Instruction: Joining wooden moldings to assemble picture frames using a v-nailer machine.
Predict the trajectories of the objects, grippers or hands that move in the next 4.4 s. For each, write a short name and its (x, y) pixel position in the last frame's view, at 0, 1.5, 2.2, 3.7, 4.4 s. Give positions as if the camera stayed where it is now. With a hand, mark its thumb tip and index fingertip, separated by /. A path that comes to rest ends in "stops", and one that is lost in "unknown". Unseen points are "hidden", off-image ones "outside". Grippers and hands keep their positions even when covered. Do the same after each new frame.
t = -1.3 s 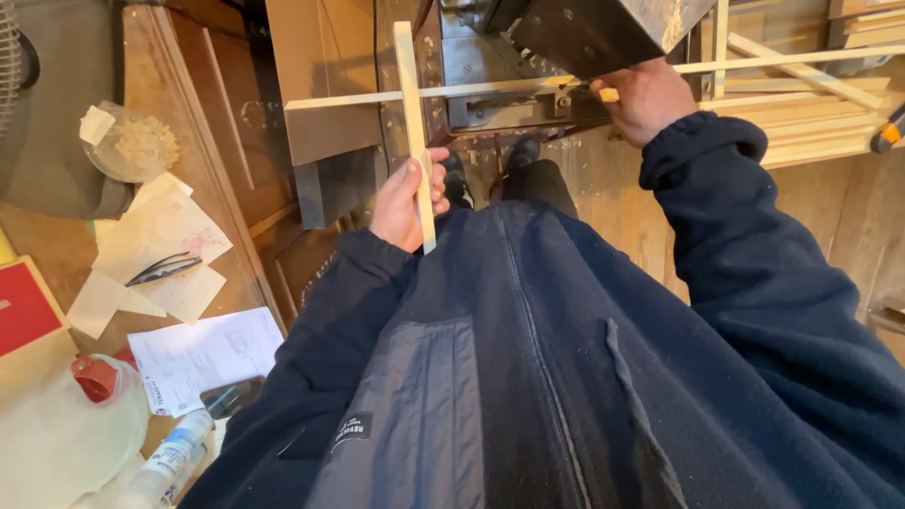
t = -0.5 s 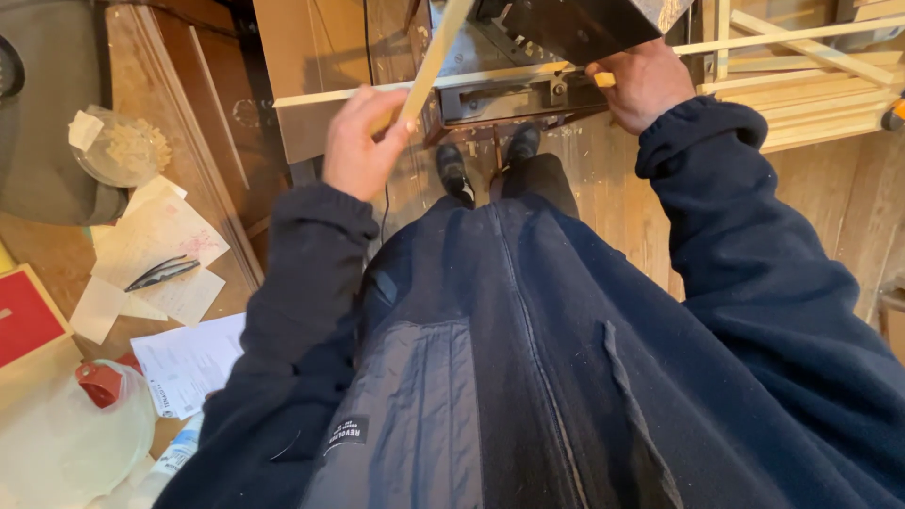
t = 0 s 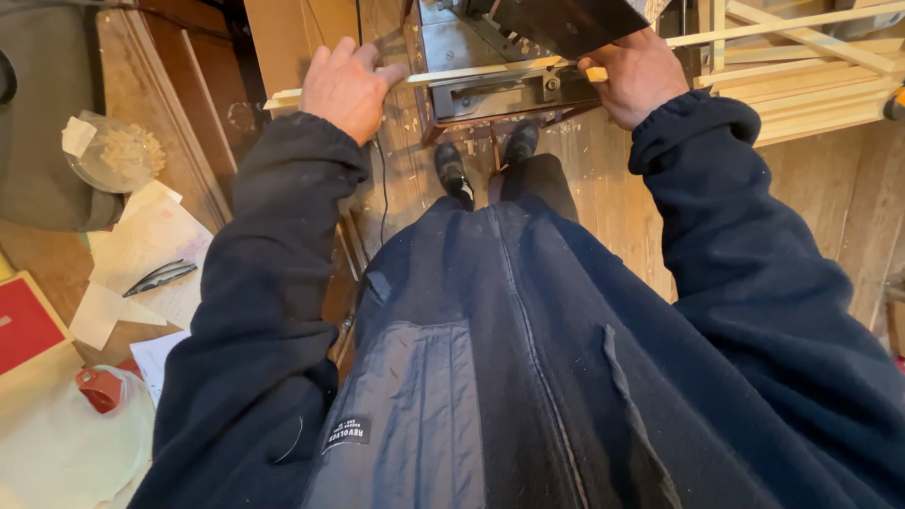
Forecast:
long wooden molding strip: (554, 62) (524, 88) (513, 94) (519, 100) (534, 80)
shorter mitered wooden molding: (410, 79) (364, 99) (357, 106) (369, 103) (382, 95)
small wooden offcut: (597, 73) (463, 113) (451, 117) (457, 120) (461, 114)
small wooden offcut: hidden (274, 151) (285, 141) (294, 135) (290, 159)
left hand: (370, 86)/(403, 65) (260, 134)/(253, 112) (276, 125)/(270, 112) (289, 122)/(284, 110) (291, 161)/(296, 161)
right hand: (592, 67)/(591, 58) (450, 100)/(441, 88) (435, 105)/(427, 95) (444, 108)/(433, 91) (452, 98)/(447, 79)

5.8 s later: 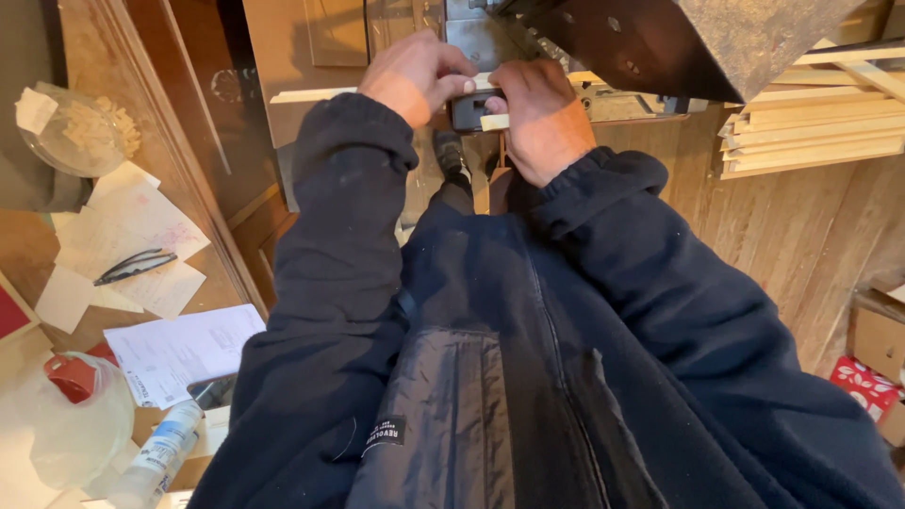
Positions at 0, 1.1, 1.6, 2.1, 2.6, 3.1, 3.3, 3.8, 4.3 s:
long wooden molding strip: (583, 76) (549, 78) (553, 82) (573, 90) (565, 114) (557, 127) (558, 128) (567, 121) (567, 119)
shorter mitered wooden molding: (478, 82) (480, 85) (476, 87) (470, 98) (412, 104) (400, 105) (401, 106) (405, 102) (413, 102)
small wooden offcut: (495, 122) (460, 213) (477, 168) (494, 163) (506, 153) stops
left hand: (467, 81)/(464, 72) (468, 97)/(477, 78) (462, 101)/(476, 81) (457, 99)/(460, 90) (319, 117)/(303, 95) (298, 108)/(285, 93) stops
right hand: (492, 103)/(495, 85) (453, 190)/(460, 141) (470, 147)/(492, 104) (483, 155)/(496, 89) (496, 150)/(500, 93) (489, 153)/(493, 100) stops

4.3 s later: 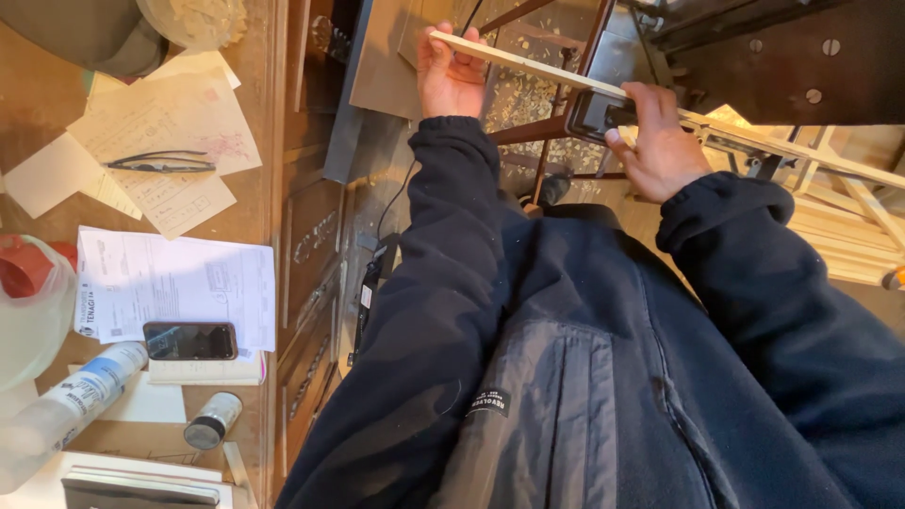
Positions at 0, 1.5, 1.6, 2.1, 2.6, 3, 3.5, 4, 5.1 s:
long wooden molding strip: (696, 120) (671, 120) (674, 123) (653, 123) outside outside outside outside (888, 163)
shorter mitered wooden molding: (552, 73) (619, 107) (622, 109) (621, 110) (618, 115) (631, 118) stops
left hand: (432, 48)/(432, 33) (610, 101)/(613, 97) (612, 104)/(614, 100) (607, 104)/(616, 99) (604, 107)/(612, 104) (622, 110)/(627, 105) (625, 115)/(631, 110) (627, 110)/(640, 105) (628, 107)/(634, 104)
right hand: (611, 134)/(632, 86) (886, 282)/(813, 276) outside/(862, 232) (810, 171)/(808, 155) (783, 172)/(779, 163) (789, 179)/(783, 166) (800, 174)/(790, 169) (787, 167)/(773, 156) (765, 151)/(766, 129)

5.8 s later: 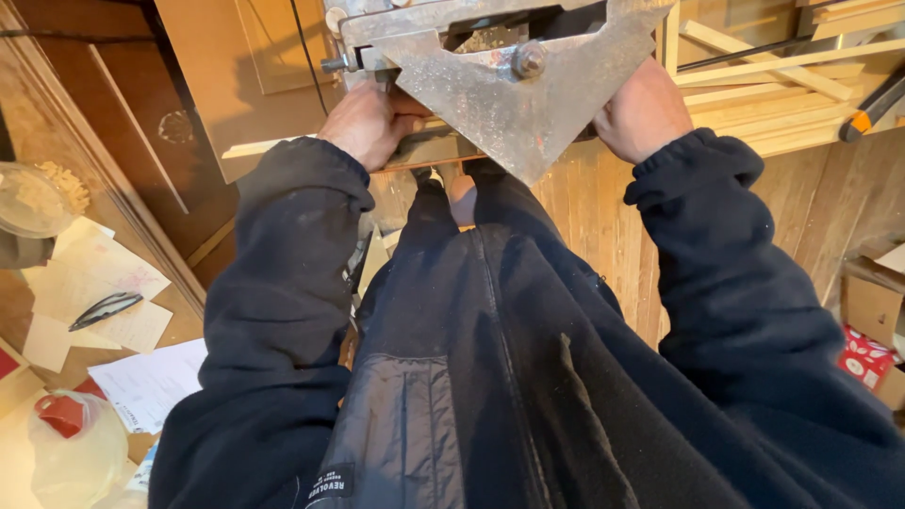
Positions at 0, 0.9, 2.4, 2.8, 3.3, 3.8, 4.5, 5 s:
long wooden molding strip: (700, 76) (697, 77) (696, 73) (661, 71) (677, 78) (650, 60) (656, 55) (648, 67)
shorter mitered wooden molding: (431, 124) (246, 145) (250, 144) (231, 146) (214, 150) hidden hidden hidden
left hand: (416, 123)/(422, 109) (413, 120)/(423, 108) (411, 118)/(420, 100) (409, 120)/(421, 103) (403, 119)/(410, 107) (411, 98)/(412, 102) (352, 23)/(417, 47) (356, 71)/(381, 74)
right hand: (583, 94)/(585, 71) (584, 89)/(575, 59) (581, 104)/(573, 88) (538, 103)/(553, 55) (553, 93)/(571, 55) (538, 91)/(551, 65) (527, 108)/(547, 80) (532, 112)/(556, 89)

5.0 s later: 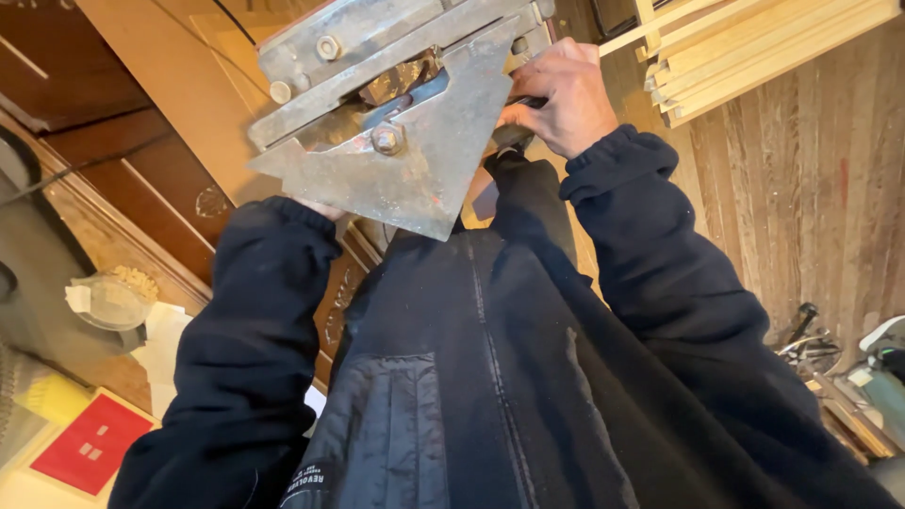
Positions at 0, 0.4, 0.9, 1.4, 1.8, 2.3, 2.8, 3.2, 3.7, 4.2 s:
long wooden molding strip: (615, 44) (618, 44) (612, 61) (606, 64) (606, 63) (616, 60) (620, 64) (617, 64) (621, 61) (628, 59)
left hand: (334, 128)/(362, 120) (380, 146)/(388, 147) (393, 163)/(398, 151) (391, 163)/(394, 155) (389, 168)/(394, 156) (391, 168)/(394, 153) (392, 166)/(398, 152) (393, 166)/(397, 151) (393, 167)/(396, 153) (391, 173)/(387, 154)
right hand: (498, 125)/(517, 97) (507, 116)/(518, 96) (517, 103)/(517, 80) (516, 107)/(518, 87) (513, 120)/(513, 97) (514, 124)/(514, 101) (515, 125)/(515, 101) (510, 125)/(513, 99) (517, 125)/(517, 99) (513, 140)/(523, 107)

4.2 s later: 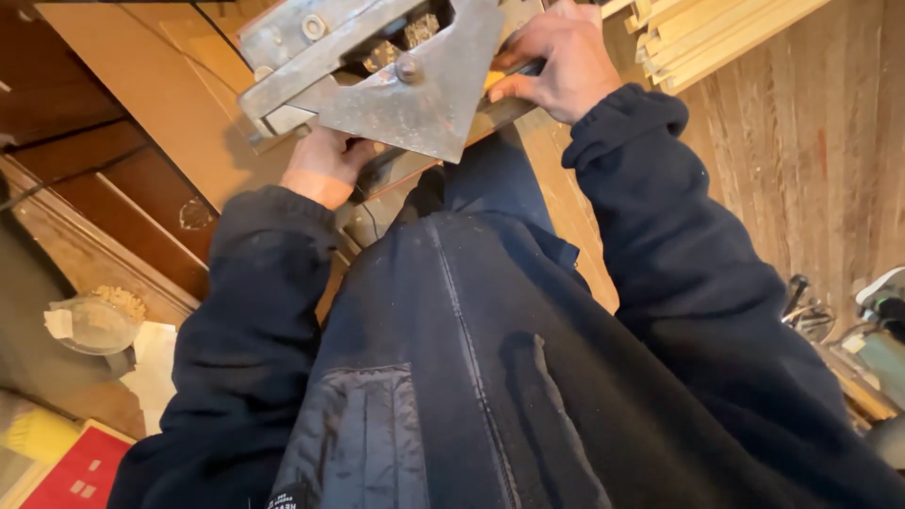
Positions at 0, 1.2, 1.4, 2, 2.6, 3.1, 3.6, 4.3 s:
long wooden molding strip: (614, 7) (487, 77) (487, 78) (488, 76) (502, 50) (611, 19) (560, 58) (553, 65)
left hand: (375, 148)/(370, 129) (374, 148)/(375, 129) (375, 148)/(378, 125) (380, 144)/(378, 117) (378, 139)/(373, 110) (383, 150)/(380, 115) (371, 154)/(373, 123) (373, 153)/(383, 136)
right hand: (501, 102)/(508, 66) (501, 96)/(512, 64) (495, 98)/(503, 64) (495, 91)/(504, 57) (496, 86)/(503, 51) (504, 89)/(505, 58) (441, 132)/(431, 92) (437, 128)/(432, 90)

